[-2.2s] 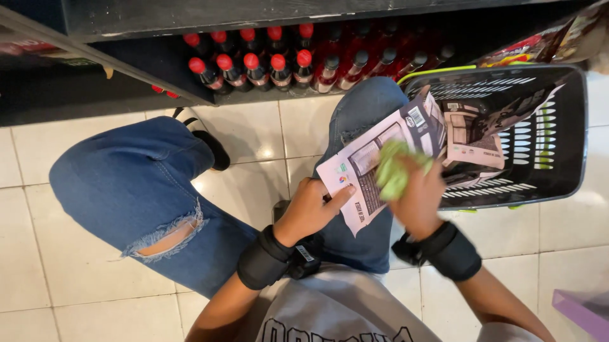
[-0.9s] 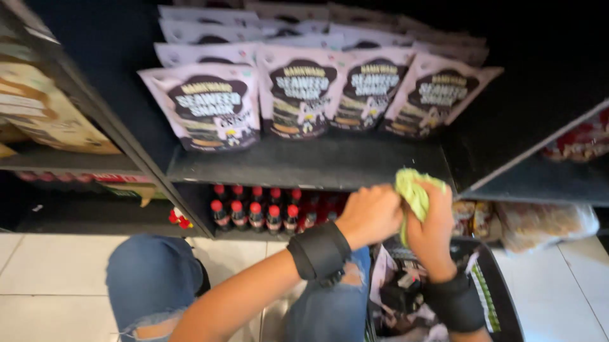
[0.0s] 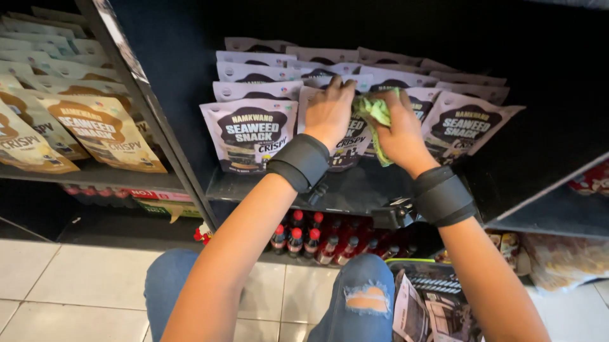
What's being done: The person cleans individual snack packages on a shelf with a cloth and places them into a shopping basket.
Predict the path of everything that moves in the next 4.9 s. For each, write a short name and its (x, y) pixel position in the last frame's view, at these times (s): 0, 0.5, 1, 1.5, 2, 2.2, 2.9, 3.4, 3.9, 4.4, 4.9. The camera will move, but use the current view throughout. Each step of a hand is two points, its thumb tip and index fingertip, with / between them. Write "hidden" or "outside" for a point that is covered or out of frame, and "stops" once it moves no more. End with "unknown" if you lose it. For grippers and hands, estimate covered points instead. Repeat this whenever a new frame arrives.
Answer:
green cleaning cloth: (377, 119) (434, 169) (369, 295) (394, 273) (358, 288) (395, 266) (397, 276) (356, 314) (450, 260) (457, 283) (463, 309)
pink seaweed snack pouch: (333, 128) (392, 210) (390, 294) (366, 299) (369, 294) (364, 296) (366, 297) (372, 296) (378, 268) (380, 281) (371, 287)
left hand: (345, 105)/(354, 82) (384, 166)/(378, 164) (351, 286)/(343, 289) (336, 311)/(330, 314) (335, 305)/(327, 315) (339, 306)/(331, 314) (341, 309)/(330, 317) (338, 307)/(330, 311) (339, 276)/(337, 274) (321, 281)/(329, 270) (340, 292)/(337, 289)
right hand: (373, 119)/(378, 97) (433, 174)/(430, 153) (374, 316)/(372, 284) (390, 289)/(393, 266) (358, 307)/(354, 281) (393, 281)/(394, 259) (390, 301)/(395, 273) (365, 328)/(355, 305) (443, 257)/(451, 252) (454, 288)/(459, 276) (462, 304)/(474, 298)

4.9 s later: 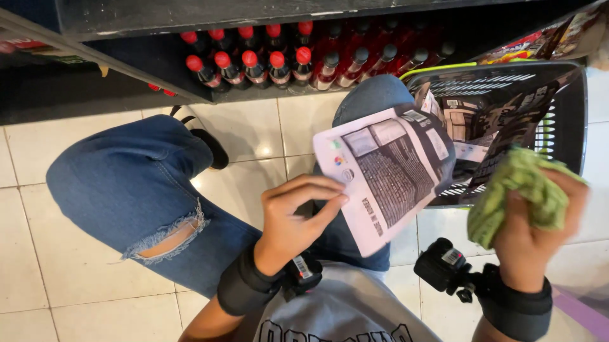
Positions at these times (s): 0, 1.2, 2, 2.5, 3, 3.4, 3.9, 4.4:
green cleaning cloth: (519, 190) (418, 127) (384, 154) (423, 144) (412, 160) (426, 130) (412, 162) (501, 140)
pink seaweed snack pouch: (385, 176) (379, 172) (388, 163) (376, 167) (364, 161) (359, 158) (422, 135) (445, 131)
left hand: (339, 194)/(336, 191) (346, 190)/(339, 182) (349, 185)/(337, 185) (341, 187)/(335, 180) (323, 181)/(316, 179) (325, 182)/(314, 180) (397, 169)/(388, 165) (484, 163)/(484, 148)
right hand: (520, 183)/(543, 175) (416, 135)/(429, 116) (388, 171)/(392, 139) (419, 160)/(435, 137) (403, 179)/(414, 152) (424, 130)/(439, 119) (412, 174)/(422, 147) (490, 155)/(517, 133)

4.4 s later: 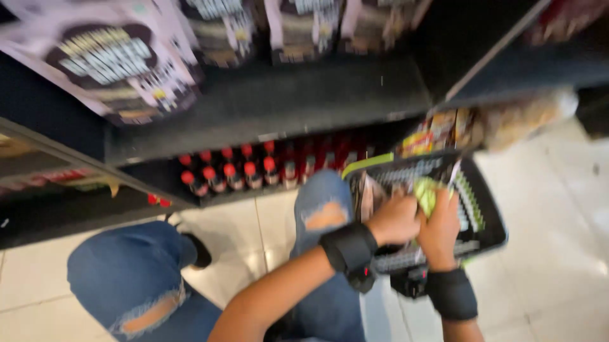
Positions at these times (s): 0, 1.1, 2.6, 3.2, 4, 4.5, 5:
green cleaning cloth: (426, 194) outside (348, 219) (368, 196) (362, 191) (329, 236) (388, 196)
pink seaweed snack pouch: (304, 24) (312, 17) (372, 232) (351, 238) (343, 246) (352, 240) (350, 246)
left hand: (420, 213)/(419, 202) outside (333, 256)/(326, 258) (318, 251)/(317, 246) (313, 256)/(312, 256) (318, 255)/(307, 264) (321, 258)/(312, 263)
right hand: (423, 206)/(435, 187) outside (357, 236)/(346, 210) (369, 210)/(367, 189) (363, 204)/(363, 184) (339, 243)/(335, 218) (386, 194)/(390, 188)

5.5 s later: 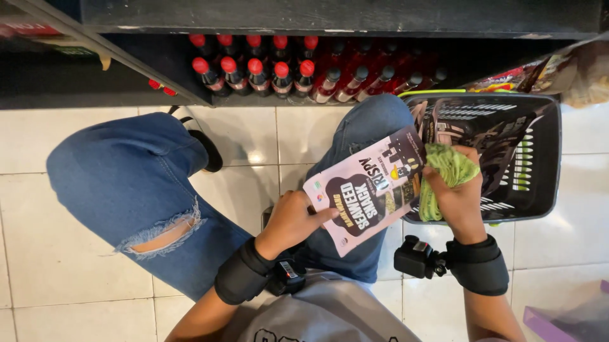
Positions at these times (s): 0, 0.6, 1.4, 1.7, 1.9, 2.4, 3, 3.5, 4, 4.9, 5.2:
green cleaning cloth: (445, 173) (377, 176) (452, 174) (370, 186) (369, 177) (453, 153) (430, 172) (401, 161) (401, 143) (415, 135) (390, 160)
pink seaweed snack pouch: (366, 192) (358, 221) (368, 190) (393, 180) (390, 182) (379, 176) (375, 172) (375, 168) (372, 165) (369, 167) (383, 170)
left hand: (334, 207)/(323, 207) (356, 178)/(348, 157) (324, 183)/(330, 173) (344, 195)/(338, 190) (346, 199)/(346, 194) (341, 198)/(335, 197) (321, 181)/(327, 175) (344, 182)/(338, 173) (337, 180)/(327, 174) (337, 177)/(327, 179) (344, 174)/(339, 163)
right hand: (427, 169)/(444, 151) (380, 193)/(373, 168) (450, 183)/(452, 154) (380, 202)/(376, 169) (376, 201)/(367, 169) (451, 150)/(459, 142) (432, 182)/(452, 152) (403, 172)/(409, 147) (398, 161)/(402, 133) (412, 151)/(419, 128) (397, 175)/(403, 149)

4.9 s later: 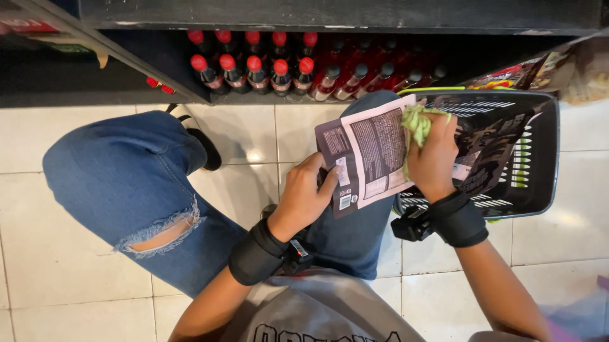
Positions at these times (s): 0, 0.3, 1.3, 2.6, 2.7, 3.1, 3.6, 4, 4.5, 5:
green cleaning cloth: (416, 126) (392, 151) (534, 158) outside outside (359, 169) (400, 140) (356, 170) (404, 122) (401, 116)
pink seaweed snack pouch: (371, 155) (386, 156) (492, 223) (492, 223) (492, 223) hidden hidden hidden hidden hidden
pink seaweed snack pouch: hidden hidden outside (501, 112) (465, 129) (390, 151) (387, 151) (385, 153) (377, 156) (368, 159)
left hand: (339, 169)/(329, 171) (346, 165)/(341, 155) (495, 159)/(487, 155) (499, 65)/(489, 58) (413, 109)/(408, 99) (341, 178)/(333, 165) (343, 178)/(335, 174) (336, 161)/(336, 158) (339, 171)/(337, 167) (334, 174)/(330, 172)
right hand: (413, 143)/(420, 119) (399, 167)/(405, 140) (536, 155)/(567, 136) outside (587, 148)/outside (386, 182)/(375, 146) (404, 152)/(404, 127) (365, 182)/(352, 156) (407, 128)/(409, 107) (404, 126)/(403, 103)

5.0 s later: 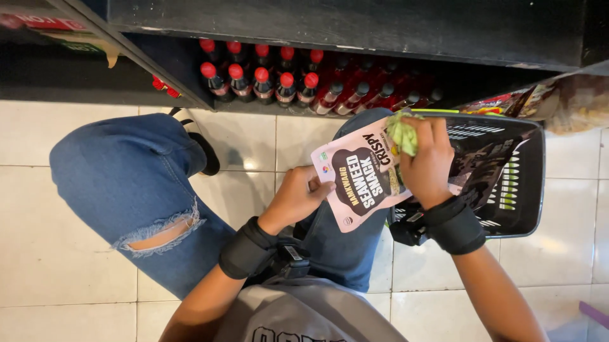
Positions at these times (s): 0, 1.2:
green cleaning cloth: (402, 133) (385, 167)
pink seaweed snack pouch: (366, 173) (378, 167)
right hand: (403, 143)/(405, 120) (396, 172)/(398, 147)

